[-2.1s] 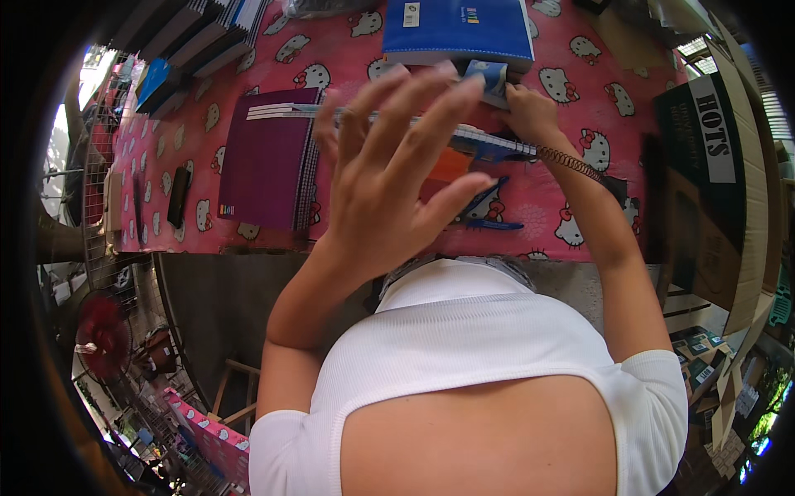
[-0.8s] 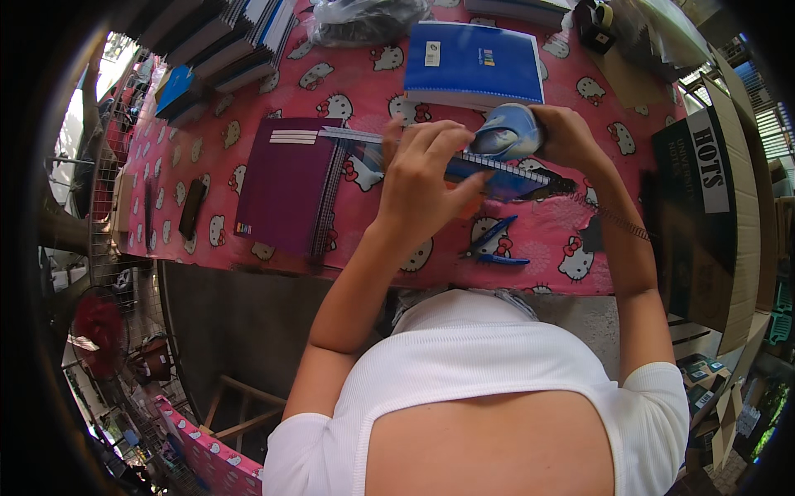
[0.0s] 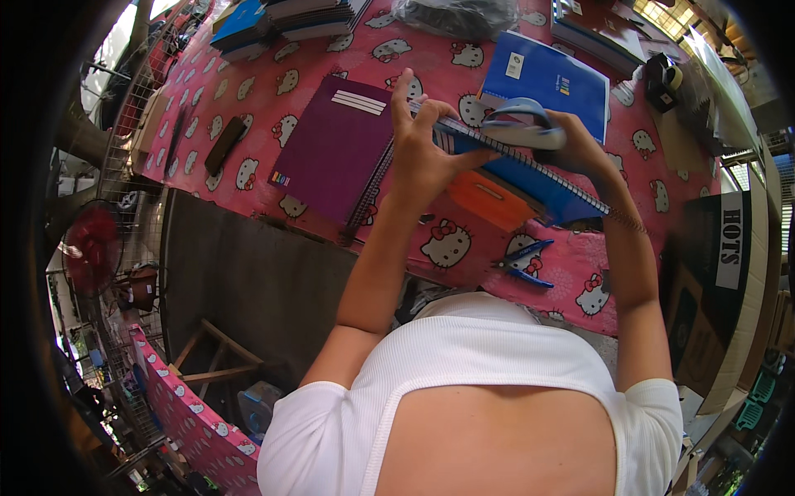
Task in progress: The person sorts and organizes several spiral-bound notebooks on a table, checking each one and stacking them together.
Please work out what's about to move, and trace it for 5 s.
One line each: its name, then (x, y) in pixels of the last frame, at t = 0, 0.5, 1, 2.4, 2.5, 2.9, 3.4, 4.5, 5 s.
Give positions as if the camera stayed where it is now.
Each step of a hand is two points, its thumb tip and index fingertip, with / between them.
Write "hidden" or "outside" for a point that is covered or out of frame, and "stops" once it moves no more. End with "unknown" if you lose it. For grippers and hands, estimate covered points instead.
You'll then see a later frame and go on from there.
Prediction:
light blue spiral notebook: (515, 174) (511, 172) (508, 174) (478, 155) (405, 123) (337, 148) stops
dark blue notebook: (547, 84) (547, 84) (547, 84) (547, 84) (547, 84) (547, 84) (552, 87) (532, 85) (514, 128)
blue slide sandal: (522, 125) (485, 100) (578, 113) (625, 189) stops
left hand: (491, 153)/(451, 114) (454, 136)/(423, 101) (424, 126)/(415, 108) (428, 183)/(408, 192) (304, 131)/(287, 149) (261, 157)/(259, 168) (460, 159)/(435, 109) (485, 91)/(481, 65) (463, 104)/(443, 78)
right hand: (536, 157)/(522, 119) (507, 132)/(491, 96) (570, 148)/(583, 127) (512, 276)/(508, 263) (512, 274)/(524, 253) (533, 141)/(536, 130) (487, 100)/(483, 85) (497, 104)/(478, 58) (554, 160)/(566, 139)

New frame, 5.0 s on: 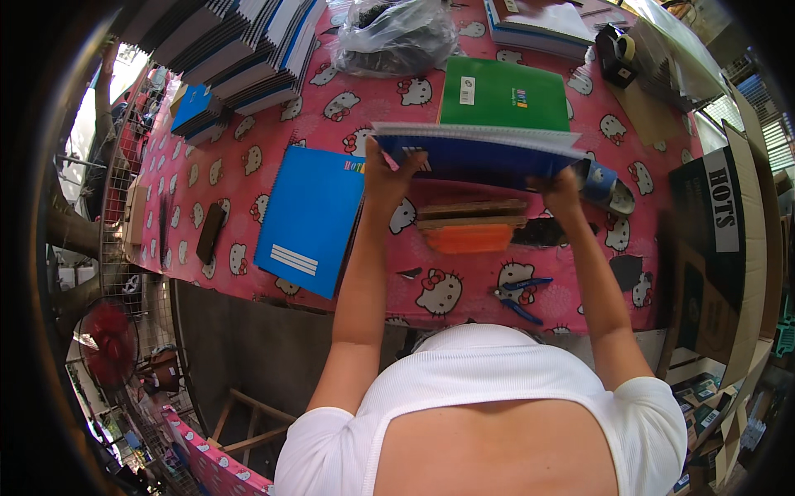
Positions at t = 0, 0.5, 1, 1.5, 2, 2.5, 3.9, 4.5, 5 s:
dark blue notebook: (478, 155) (491, 139) (462, 195) (472, 212) (472, 212) (474, 245) (474, 217) (472, 226) (479, 223)
blue slide sandal: (602, 186) (602, 186) (602, 186) (602, 186) (602, 186) (602, 186) (602, 186) (641, 179) (633, 202)
left hand: (419, 151)/(393, 130) (411, 159)/(387, 141) (537, 228)/(529, 175) (557, 221)/(549, 205) (553, 222)/(548, 208) (522, 290)/(531, 277) (544, 228)/(542, 214) (531, 245)/(520, 230) (533, 236)/(520, 200)
right hand: (525, 176)/(533, 151) (544, 182)/(549, 164) (523, 234)/(528, 213) (655, 227)/(662, 223) (545, 284)/(571, 215) (568, 280)/(563, 270) (577, 231)/(581, 223) (606, 195)/(613, 174) (586, 213)/(575, 170)

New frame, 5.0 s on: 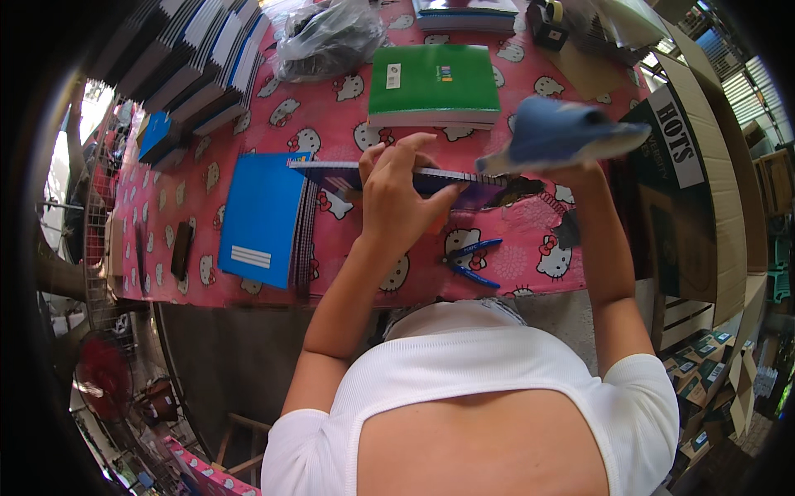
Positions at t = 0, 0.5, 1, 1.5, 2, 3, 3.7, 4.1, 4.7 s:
dark blue notebook: (400, 182) (409, 179) (422, 177) (413, 175) (401, 176) (358, 180) (370, 190) (374, 190) (377, 185)
blue slide sandal: (562, 136) (493, 113) (438, 124) (438, 83) (361, 125) (550, 134) stops
blue-handled cutting pliers: (470, 262) (470, 262) (470, 262) (470, 262) (470, 262) (462, 264) (460, 276) (459, 274) (474, 267)
left hand: (458, 187)/(436, 152) (414, 178)/(385, 164) (404, 175)/(377, 160) (370, 164)/(329, 146) (328, 165)/(299, 150) (423, 254)/(417, 251) (419, 240)/(404, 238) (424, 239)/(410, 237) (421, 258)/(419, 248)
right hand: (519, 160)/(501, 122) (485, 150)/(465, 111) (474, 144)/(451, 110) (423, 134)/(396, 107) (387, 141)/(355, 111) (462, 272)/(469, 243) (465, 287)/(467, 250) (461, 286)/(467, 251) (471, 278)/(476, 245)

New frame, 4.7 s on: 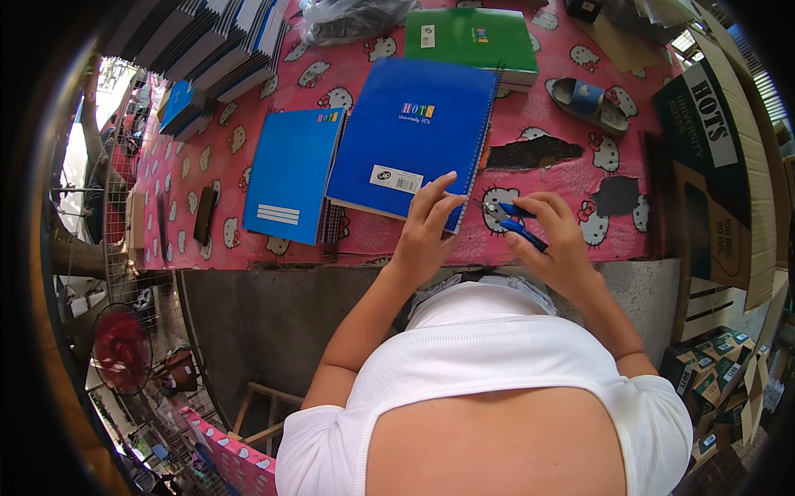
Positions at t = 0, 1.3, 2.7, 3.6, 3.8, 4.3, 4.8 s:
dark blue notebook: (414, 139) (420, 140) (293, 181) (289, 174) stops
green notebook: (471, 40) (471, 40) (471, 40) (471, 40) (462, 39) (456, 38) (449, 76)
blue-handled cutting pliers: (517, 222) (483, 235) (532, 224) stops
left hand: (459, 215)/(458, 204) (457, 206)/(448, 199) (233, 227)/(251, 206) (228, 237)/(236, 229) (250, 182)/(242, 177) (435, 137)/(397, 96) (377, 102)/(359, 95)
right hand: (511, 236)/(518, 201) (486, 250)/(493, 216) (357, 141)/(329, 102) (380, 92)/(349, 70) (431, 74)/(414, 59) (425, 72)/(409, 48) (512, 103)/(515, 76)

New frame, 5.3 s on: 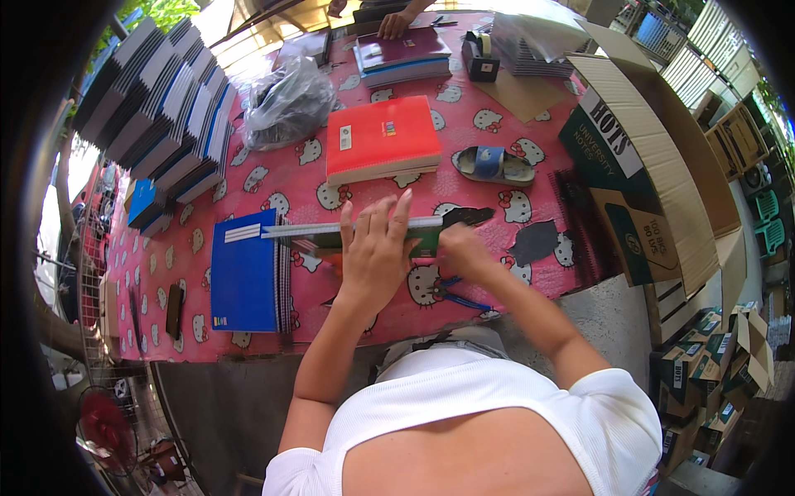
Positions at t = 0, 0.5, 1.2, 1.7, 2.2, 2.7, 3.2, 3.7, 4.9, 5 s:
green notebook: (360, 236) (353, 234) (356, 257) (356, 253) (354, 249) (355, 237) (358, 247) (363, 244) (386, 227) (392, 233)
blue slide sandal: (493, 165) (493, 165) (493, 165) (493, 165) (493, 165) (493, 165) (493, 165) (535, 163) (395, 180) (428, 144)
left hand: (408, 241)/(403, 194) (421, 220)/(413, 211) (422, 284)/(422, 269) (424, 276)/(423, 261) (426, 259)/(420, 244) (416, 237)/(411, 225) (417, 255)/(411, 241) (414, 242)/(396, 233) (365, 221)/(337, 211) (359, 223)/(330, 212)
right hand: (446, 243)/(445, 233) (511, 198)/(505, 178) (459, 270)/(447, 263) (461, 266)/(450, 259) (463, 262)/(452, 252) (451, 228)/(453, 216) (459, 217)/(461, 205) (478, 181)/(476, 149) (416, 196)/(395, 168) (412, 194)/(393, 169)

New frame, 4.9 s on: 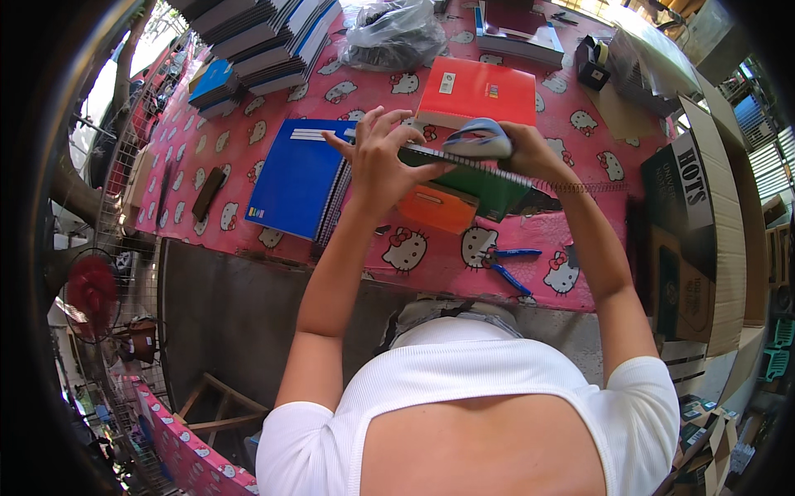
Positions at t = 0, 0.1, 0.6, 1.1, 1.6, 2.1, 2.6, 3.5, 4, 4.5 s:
green notebook: (462, 177) (467, 186) (456, 183) (446, 174) (393, 105) (429, 168) (425, 166) (305, 189) (294, 173) (294, 173)
red notebook: (479, 93) (479, 93) (479, 93) (479, 93) (479, 93) (479, 93) (479, 93) (479, 93) (482, 99) (454, 101)
blue slide sandal: (478, 140) (519, 118) (446, 125) (416, 119) (579, 175) stops
blue-handled cutting pliers: (508, 265) (508, 265) (508, 265) (508, 265) (508, 265) (492, 256) (464, 250) (496, 258) stops
left hand: (442, 165)/(417, 147) (435, 165)/(410, 146) (404, 159)/(376, 134) (366, 153)/(352, 130) (405, 131)/(386, 109) (458, 231)/(453, 220) (426, 204)/(426, 204) (241, 212)/(240, 209) (317, 166)/(303, 150) (404, 144)/(385, 119)
right hand: (495, 162)/(483, 129) (490, 159)/(479, 129) (464, 144)/(444, 114) (445, 128)/(430, 104) (544, 226)/(565, 196) (486, 270)/(494, 239) (479, 250)/(468, 250) (469, 208)/(456, 182) (434, 118)/(427, 111) (428, 118)/(407, 96)

